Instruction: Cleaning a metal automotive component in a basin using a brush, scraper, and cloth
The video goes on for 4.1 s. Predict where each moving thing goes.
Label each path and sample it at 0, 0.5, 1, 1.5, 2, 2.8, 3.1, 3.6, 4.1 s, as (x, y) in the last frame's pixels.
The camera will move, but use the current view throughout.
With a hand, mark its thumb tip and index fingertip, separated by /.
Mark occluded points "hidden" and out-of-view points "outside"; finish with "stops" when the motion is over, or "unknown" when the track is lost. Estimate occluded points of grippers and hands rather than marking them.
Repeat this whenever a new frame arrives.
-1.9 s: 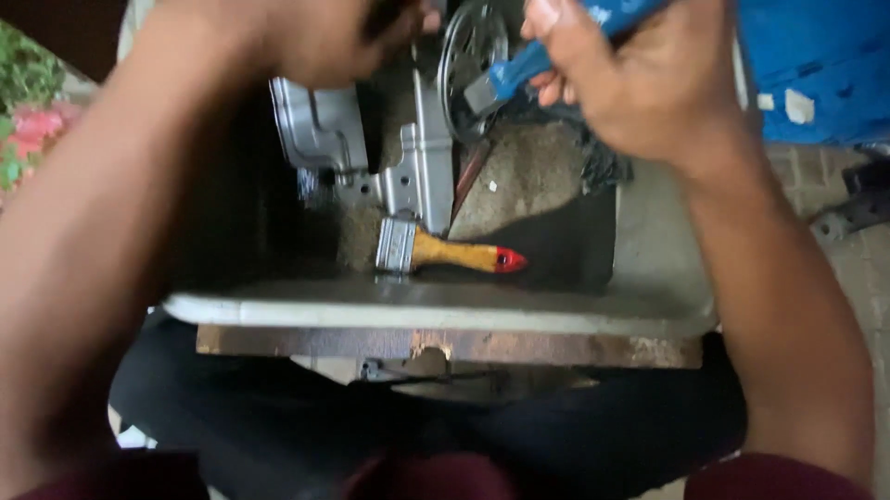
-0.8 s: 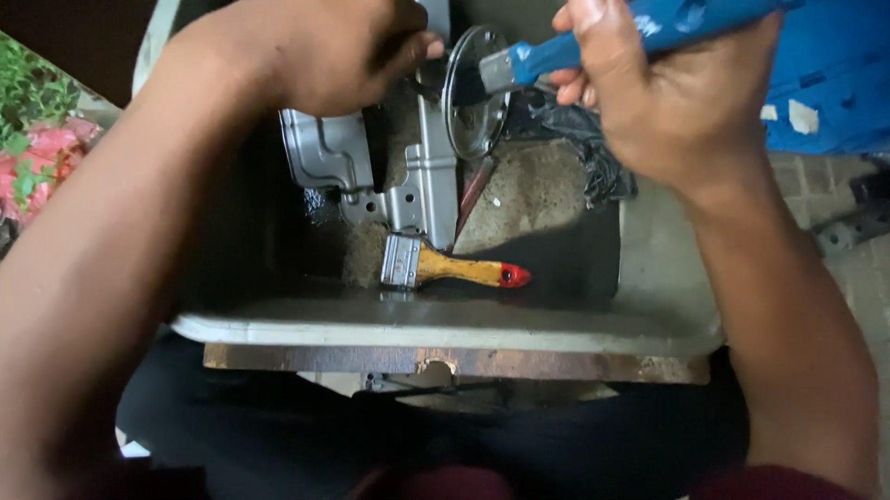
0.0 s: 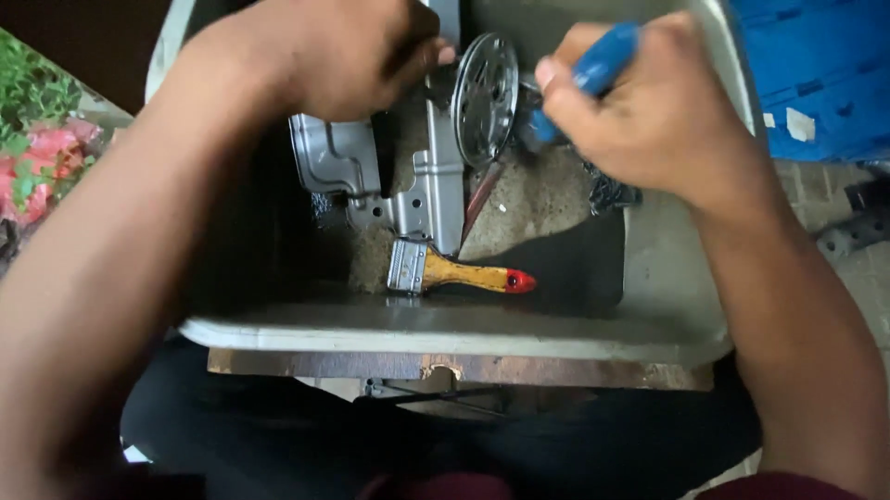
blue-handled paintbrush: (577, 86) (596, 72) (621, 52) (601, 50) (564, 98) (572, 90) (562, 98) (566, 90) (571, 85)
right hand: (552, 58)/(577, 100) (565, 62)/(566, 95) (602, 5)/(593, 27) (566, 28)/(570, 68) (539, 62)/(550, 96) (547, 79)/(573, 107) (542, 75)/(563, 104) (544, 72)/(568, 101) (548, 61)/(568, 91)

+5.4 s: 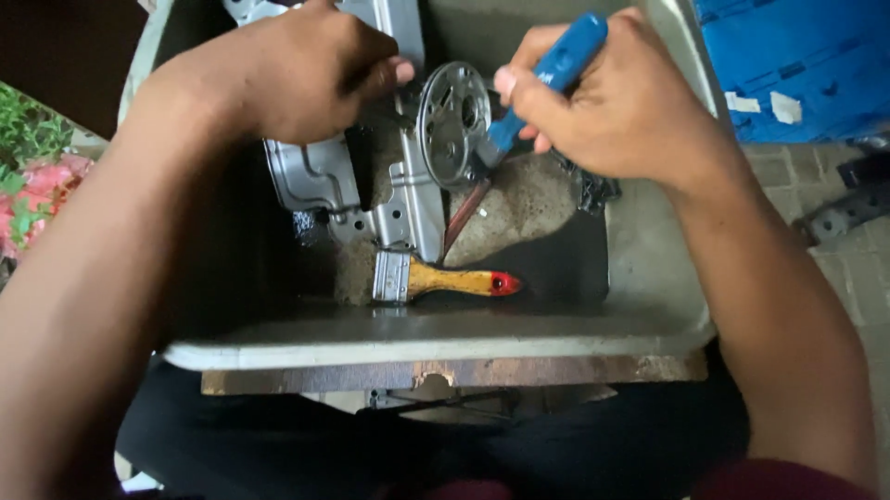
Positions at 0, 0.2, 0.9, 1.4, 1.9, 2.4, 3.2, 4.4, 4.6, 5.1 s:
blue-handled paintbrush: (533, 97) (530, 100) (530, 100) (533, 93) (532, 95) (543, 81) (535, 84) (573, 62) (605, 29) (539, 104)
left hand: (403, 67)/(377, 89) (406, 70)/(384, 88) (408, 72)/(370, 96) (406, 76)/(359, 103) (408, 70)/(358, 99) (407, 73)/(362, 100) (404, 71)/(350, 99) stops
right hand: (504, 65)/(520, 100) (507, 72)/(524, 106) (502, 82)/(521, 112) (503, 71)/(515, 97) (498, 70)/(510, 96) (500, 61)/(510, 85) (506, 55)/(515, 81) outside/(549, 31) outside/(557, 22) (519, 52)/(539, 98)

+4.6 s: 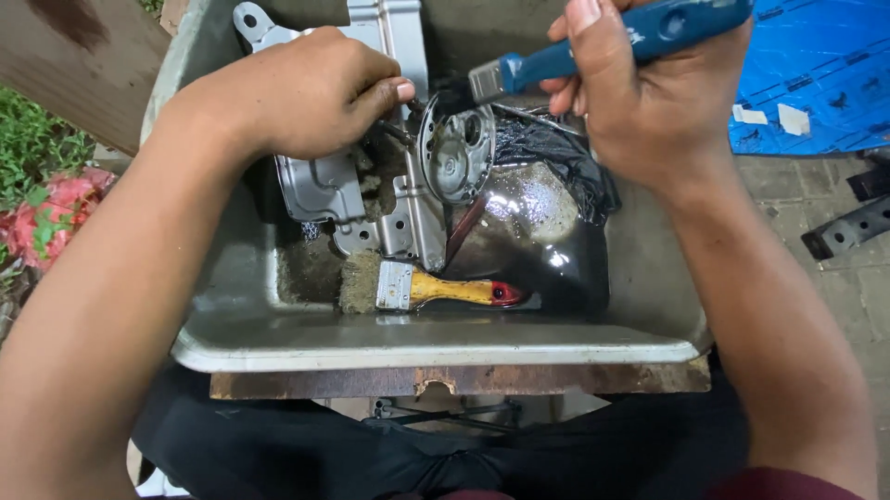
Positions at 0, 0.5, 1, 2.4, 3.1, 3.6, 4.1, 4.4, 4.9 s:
blue-handled paintbrush: (591, 50) (533, 120) (546, 84) (548, 88) (536, 151) (580, 67) (579, 81) (564, 98) (522, 145)
right hand: (552, 14)/(547, 44) (513, 71)/(533, 114) (515, 53)/(527, 89) (515, 53)/(526, 85) (506, 138)/(548, 163) (541, 37)/(538, 65) (537, 47)/(537, 77) (524, 63)/(530, 97) (503, 113)/(522, 141)

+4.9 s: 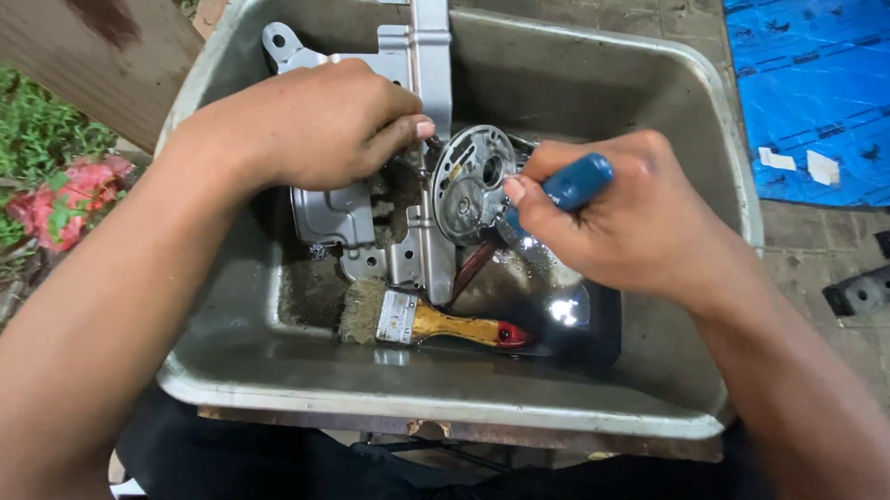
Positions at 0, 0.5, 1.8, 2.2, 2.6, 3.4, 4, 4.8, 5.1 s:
blue-handled paintbrush: (545, 199) (595, 214) (595, 231) (591, 239) (600, 207) (606, 223) (600, 220) (587, 250) (588, 250)
left hand: (426, 130)/(369, 147) (428, 130)/(376, 148) (426, 128)/(375, 149) (426, 129)/(375, 148) (427, 128)/(377, 150) (428, 129)/(376, 148) (431, 132)/(379, 150) (430, 132)/(391, 151) (431, 132)/(383, 152)
right hand: (528, 165)/(546, 194) (570, 236)/(554, 212) (588, 259)/(558, 207) (585, 267)/(550, 219) (591, 253)/(563, 207) (588, 250)/(559, 208) (583, 264)/(552, 217) (583, 270)/(551, 231) (583, 272)/(549, 230)

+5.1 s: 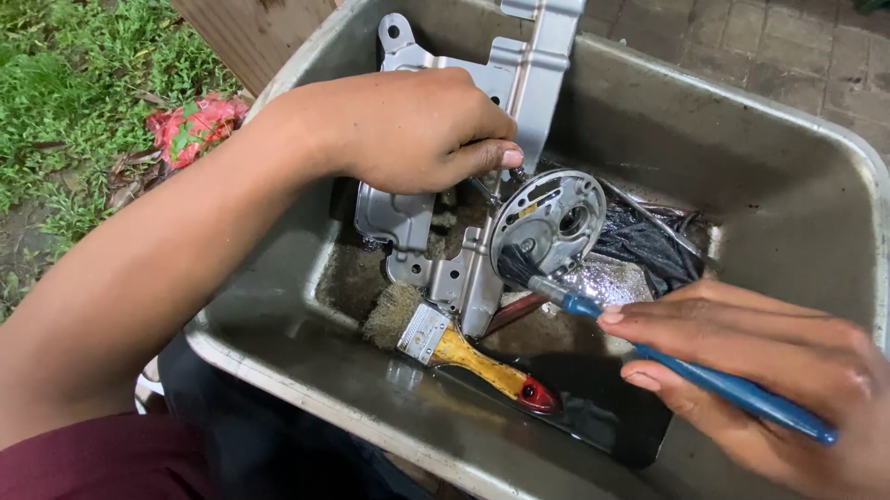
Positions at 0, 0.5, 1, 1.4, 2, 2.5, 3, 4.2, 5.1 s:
blue-handled paintbrush: (654, 347) (678, 320) (670, 330) (682, 313) (683, 319) (674, 341) (665, 264) (648, 240) (696, 206)
right hand: (640, 371)/(613, 307) (644, 364)/(622, 297) (642, 362)/(618, 298) (645, 357)/(623, 291) (642, 364)/(619, 296) (649, 344)/(631, 305) (610, 270)/(604, 273) (631, 199)/(646, 246) (674, 178)/(672, 198)

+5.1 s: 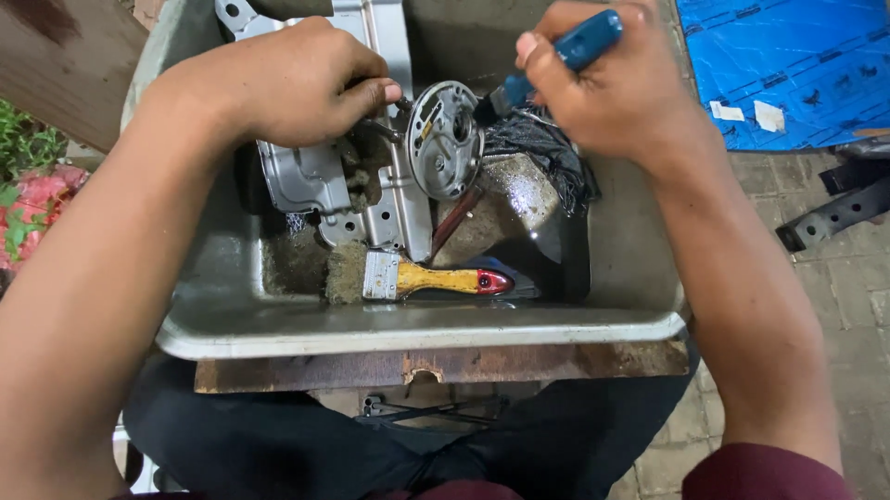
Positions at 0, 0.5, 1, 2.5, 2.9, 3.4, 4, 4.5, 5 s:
blue-handled paintbrush: (542, 72) (534, 103) (528, 111) (531, 122) (539, 120) (539, 98) (538, 113) (564, 66) (575, 64)
right hand: (519, 56)/(525, 75) (512, 74)/(540, 108) (502, 88)/(523, 122) (503, 96)/(539, 134) (507, 100)/(539, 137) (513, 79)/(528, 108) (510, 90)/(517, 119) (543, 41)/(535, 49) (549, 43)/(542, 49)

